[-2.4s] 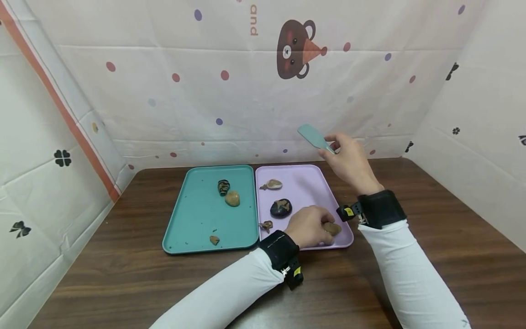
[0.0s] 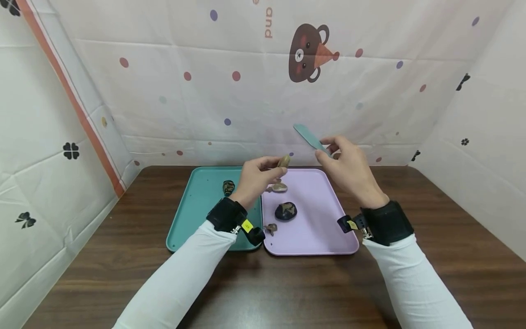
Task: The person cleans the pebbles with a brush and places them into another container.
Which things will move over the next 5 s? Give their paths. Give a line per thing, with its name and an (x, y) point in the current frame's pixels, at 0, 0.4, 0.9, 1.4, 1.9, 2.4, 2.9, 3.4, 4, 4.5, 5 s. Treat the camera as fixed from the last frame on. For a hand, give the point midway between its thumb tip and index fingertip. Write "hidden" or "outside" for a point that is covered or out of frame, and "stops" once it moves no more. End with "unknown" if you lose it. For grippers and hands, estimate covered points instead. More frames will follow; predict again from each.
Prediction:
teal cleaning brush: (312, 141) (305, 139) (297, 142) (296, 142) (300, 136) (294, 143) (296, 143) (291, 144) stops
flat tan oval pebble: (284, 164) (277, 152) (272, 144) (268, 142) (266, 140) (267, 143) (264, 137) (260, 135) stops
left hand: (287, 164) (279, 153) (272, 144) (267, 141) (264, 139) stops
right hand: (323, 147) (315, 146) (307, 150) (306, 149) (306, 146) (303, 149) (304, 149) (302, 150) (301, 151) stops

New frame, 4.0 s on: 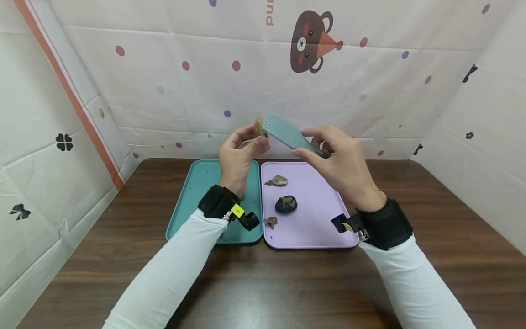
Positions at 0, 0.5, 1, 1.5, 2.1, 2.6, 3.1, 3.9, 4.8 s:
flat tan oval pebble: (260, 127) (261, 129) (259, 131) (258, 131) (265, 134) (268, 134) (273, 140) (270, 131) (270, 130)
left hand: (262, 131) (264, 131) (263, 132) (265, 134) (269, 136) (269, 135) (272, 136) (267, 129) (266, 127)

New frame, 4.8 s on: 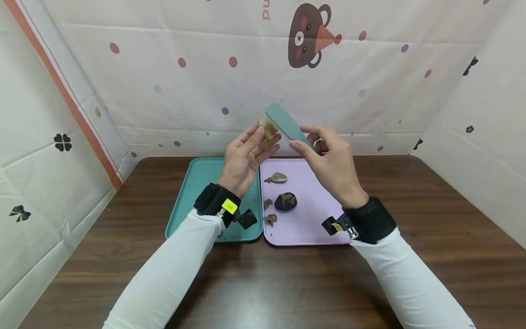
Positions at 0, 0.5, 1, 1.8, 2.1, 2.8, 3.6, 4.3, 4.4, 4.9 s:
teal cleaning brush: (291, 128) (291, 132) (290, 130) (293, 132) (292, 131) (289, 135) (287, 134) (288, 135) (285, 138) (290, 135)
flat tan oval pebble: (268, 127) (271, 133) (269, 130) (272, 134) (270, 133) (265, 133) (256, 127) stops

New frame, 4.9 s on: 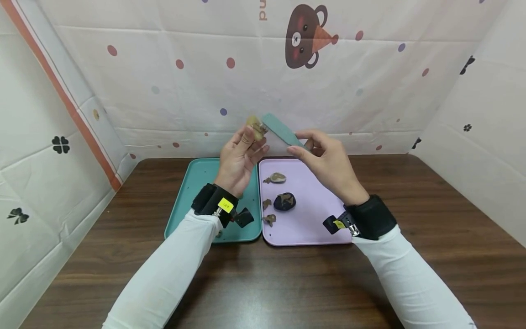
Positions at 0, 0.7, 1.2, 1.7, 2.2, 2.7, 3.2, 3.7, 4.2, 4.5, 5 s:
teal cleaning brush: (288, 135) (282, 141) (290, 135) (299, 131) (287, 135) (293, 131) (301, 129) (306, 132) (311, 135) (315, 136) (322, 142)
flat tan oval pebble: (256, 127) (253, 126) (256, 128) (259, 128) (261, 131) (265, 127) (251, 123) (242, 126) (231, 132) (226, 137) (225, 147)
left hand: (252, 124) (254, 125) (253, 125) (257, 123) (258, 125) (263, 126) (248, 119) (241, 122) (231, 131) (228, 136) (226, 146)
right hand: (293, 144) (291, 144) (296, 143) (303, 138) (296, 140) (299, 138) (307, 136) (311, 138) (317, 141) (323, 142) (330, 147)

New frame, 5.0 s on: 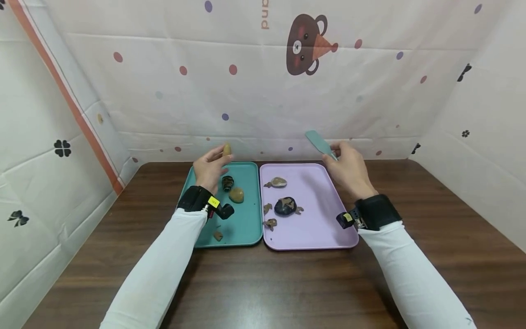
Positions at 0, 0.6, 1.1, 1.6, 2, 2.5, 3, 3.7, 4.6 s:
teal cleaning brush: (322, 146) (331, 151) (334, 156) (337, 162) (340, 166) (344, 169) (342, 174) stops
flat tan oval pebble: (227, 151) (220, 158) (219, 164) (217, 169) (218, 170) (217, 176) stops
left hand: (228, 150) (221, 159) (219, 164) (218, 168) stops
right hand: (330, 151) (339, 156) (342, 162) (345, 167) (349, 170) (353, 174) (352, 179) (351, 188) (354, 185)

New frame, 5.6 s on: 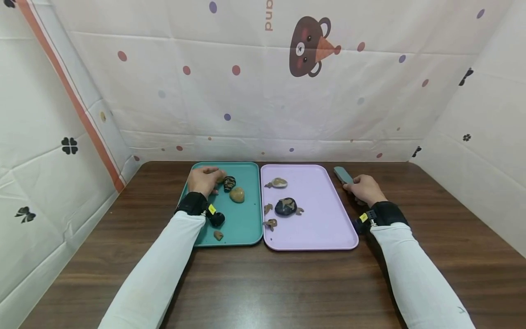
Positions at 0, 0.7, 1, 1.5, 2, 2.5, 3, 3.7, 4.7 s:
teal cleaning brush: (345, 177) (346, 173) (344, 169) (343, 163) (341, 157) (339, 152) (338, 149) (333, 145) (326, 146)
left hand: (220, 169) (220, 166) (223, 165) (228, 165) (245, 168) (257, 172) (270, 177) (289, 192) (295, 210)
right hand: (353, 187) (354, 181) (353, 176) (350, 168) (348, 164) (347, 158) (343, 155) (341, 150) (334, 153)

